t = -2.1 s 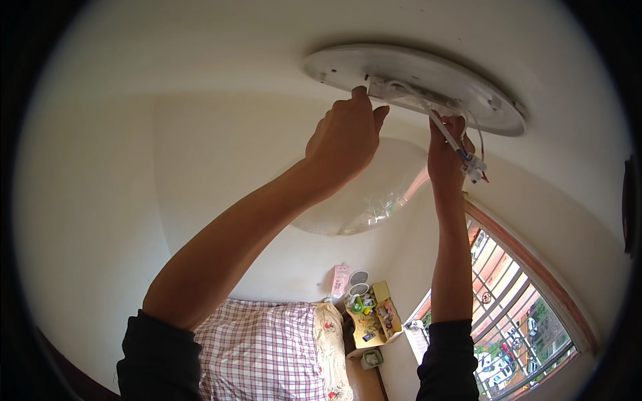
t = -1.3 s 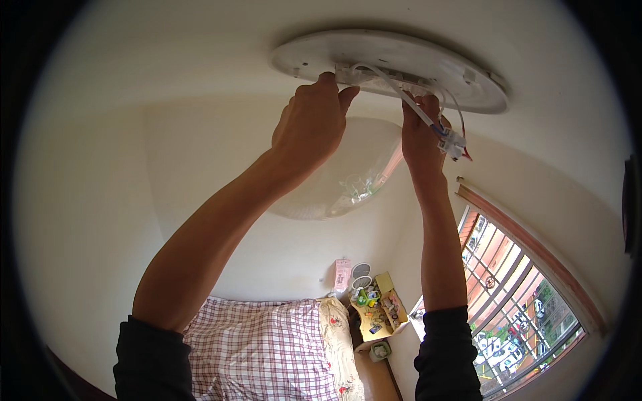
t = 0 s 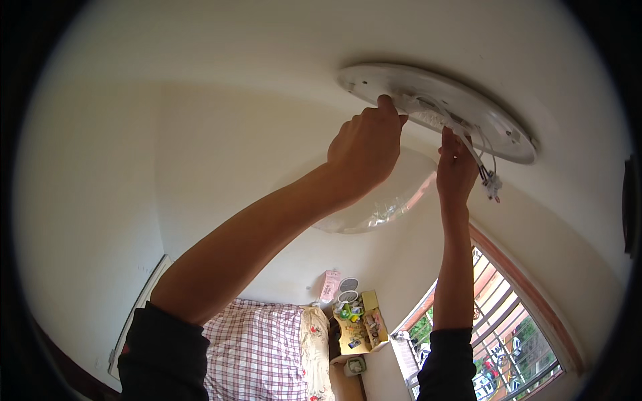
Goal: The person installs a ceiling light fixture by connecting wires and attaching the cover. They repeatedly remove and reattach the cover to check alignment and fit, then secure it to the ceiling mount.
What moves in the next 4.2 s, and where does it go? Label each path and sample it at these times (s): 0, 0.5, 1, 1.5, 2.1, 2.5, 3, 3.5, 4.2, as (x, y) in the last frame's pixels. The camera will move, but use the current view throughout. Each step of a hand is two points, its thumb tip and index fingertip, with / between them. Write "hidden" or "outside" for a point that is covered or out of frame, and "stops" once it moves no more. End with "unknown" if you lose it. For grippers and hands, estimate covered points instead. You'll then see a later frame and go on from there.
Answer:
round translucent lamp cover: (369, 192) (368, 191) (366, 194) (349, 229) (359, 207) (362, 191) (370, 190) stops
white wire connector with wires: (493, 184) (493, 184) (493, 184) (493, 184) (485, 188) (497, 159) (501, 143) (499, 143) (482, 155)
rectangular LED light module: (429, 113) (430, 116) (430, 116) (434, 118) (434, 118) (432, 117) (435, 117) (437, 120) (440, 120)
left hand: (403, 122)/(381, 119) (399, 117)/(375, 120) (400, 117)/(375, 116) (366, 160)/(348, 162) (391, 136)/(368, 129) (393, 116)/(370, 121) stops
right hand: (446, 131)/(449, 140) (437, 133)/(446, 141) (436, 134)/(444, 143) (436, 188)/(439, 192) (463, 196)/(497, 185) (492, 167)/(501, 160) (494, 148)/(507, 145) (493, 148)/(509, 151) (483, 162)/(486, 163)

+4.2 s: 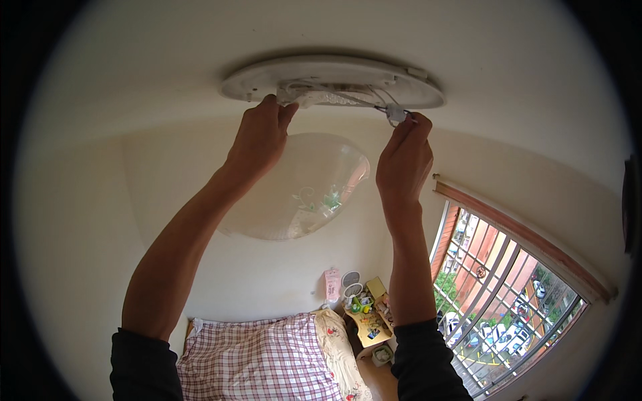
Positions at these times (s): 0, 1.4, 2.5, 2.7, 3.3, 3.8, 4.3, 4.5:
round translucent lamp cover: (297, 186) (292, 200) (309, 245) (319, 190) (336, 120) (333, 124) (333, 104) (332, 100)
left hand: (295, 105)/(278, 120) (289, 123)/(276, 134) (156, 225)/(189, 182) (165, 137)/(175, 120) (202, 82)/(214, 82) (202, 95)/(218, 100) (205, 82)/(225, 88) (202, 84)/(224, 86)
right hand: (403, 120)/(408, 120) (393, 168)/(391, 164) (412, 223)/(405, 198) (430, 190)/(418, 168) (448, 145)/(432, 124) (442, 143)/(424, 127) (435, 124)/(417, 112) (432, 120)/(418, 107)

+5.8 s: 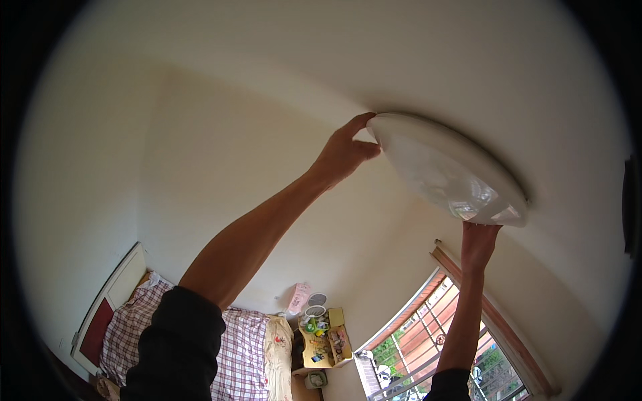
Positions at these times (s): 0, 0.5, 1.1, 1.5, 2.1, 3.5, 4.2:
round translucent lamp cover: (447, 170) (449, 170) (430, 173) (433, 174) (435, 174) (447, 176) (434, 175)
left hand: (382, 150)/(377, 118) (380, 145)/(376, 118) (364, 143)/(351, 108) (359, 136)/(365, 105) (360, 126)/(365, 109) (390, 133)/(397, 116) (368, 152)/(351, 102)
right hand: (502, 217)/(496, 197) (501, 218)/(502, 205) (491, 223)/(502, 208) (490, 217)/(501, 205) (492, 216)/(501, 204) (485, 212)/(509, 206) (491, 221)/(476, 203)

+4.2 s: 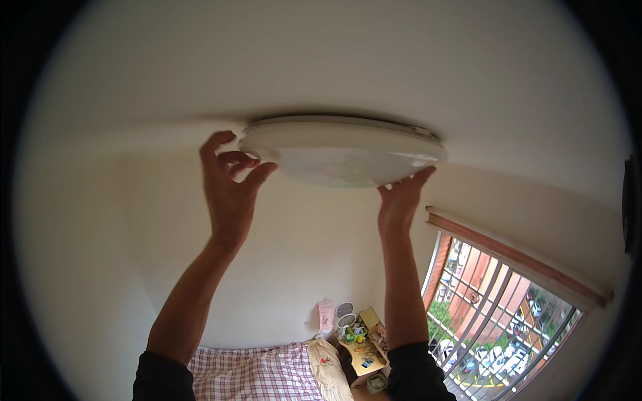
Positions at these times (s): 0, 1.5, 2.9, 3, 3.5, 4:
left hand: (265, 167)/(233, 133) (292, 132)/(255, 152) (311, 156)/(278, 152) (311, 157)/(279, 154) (336, 163)/(277, 155) (335, 174)/(265, 158)
right hand: (435, 170)/(418, 159) (417, 174)/(438, 162) (432, 165)/(425, 155) (455, 167)/(444, 157) (458, 148)/(437, 145) (446, 149)/(420, 147)

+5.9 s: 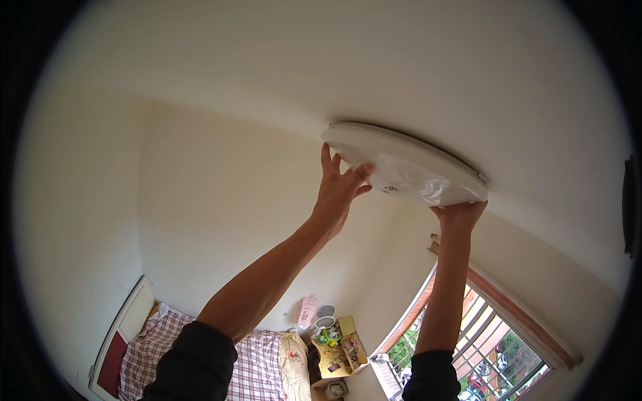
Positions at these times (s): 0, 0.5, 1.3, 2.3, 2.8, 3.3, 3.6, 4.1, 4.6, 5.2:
round translucent lamp cover: (405, 166) (404, 166) (411, 162) (405, 165) (407, 164) (417, 167) (413, 168) (403, 187) (387, 209) (323, 300)
left hand: (375, 165)/(328, 147) (376, 162)/(328, 146) (413, 178)/(332, 143) (351, 145)/(342, 139) (370, 146)/(340, 135) (342, 169)/(312, 131) (340, 160)/(333, 130) (328, 172)/(324, 148) (319, 196)/(316, 175) (259, 277)/(263, 260)
right hand: (479, 181)/(464, 164) (489, 194)/(472, 178) (470, 178)/(453, 163) (483, 183)/(464, 169) (481, 176)/(457, 164) (450, 184)/(442, 172) (474, 182)/(451, 174) (466, 200)/(447, 188) (464, 214)/(441, 197) (408, 291)/(391, 283)

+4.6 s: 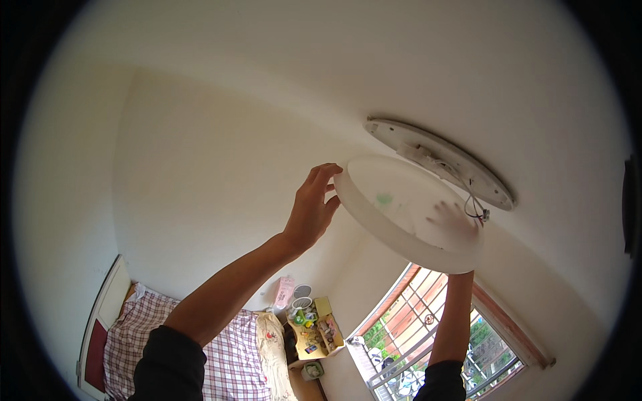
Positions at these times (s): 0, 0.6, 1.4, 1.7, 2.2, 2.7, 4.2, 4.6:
round translucent lamp cover: (408, 213) (338, 303) (286, 342) (285, 347) (270, 376) (244, 385) (230, 388) (227, 389)
left hand: (343, 195)/(344, 172) (270, 280)/(277, 263) (221, 329)/(212, 318) (216, 340)/(215, 325) (227, 377)/(219, 362) outside/(205, 394) outside/(189, 397) outside/(189, 398)
right hand: (475, 223)/(452, 202) (416, 291)/(398, 282) (351, 329)/(345, 317) (348, 336)/(342, 325) (315, 375)/(315, 375) (359, 296)/(360, 293) (366, 157)/(375, 124) (355, 167)/(364, 135)

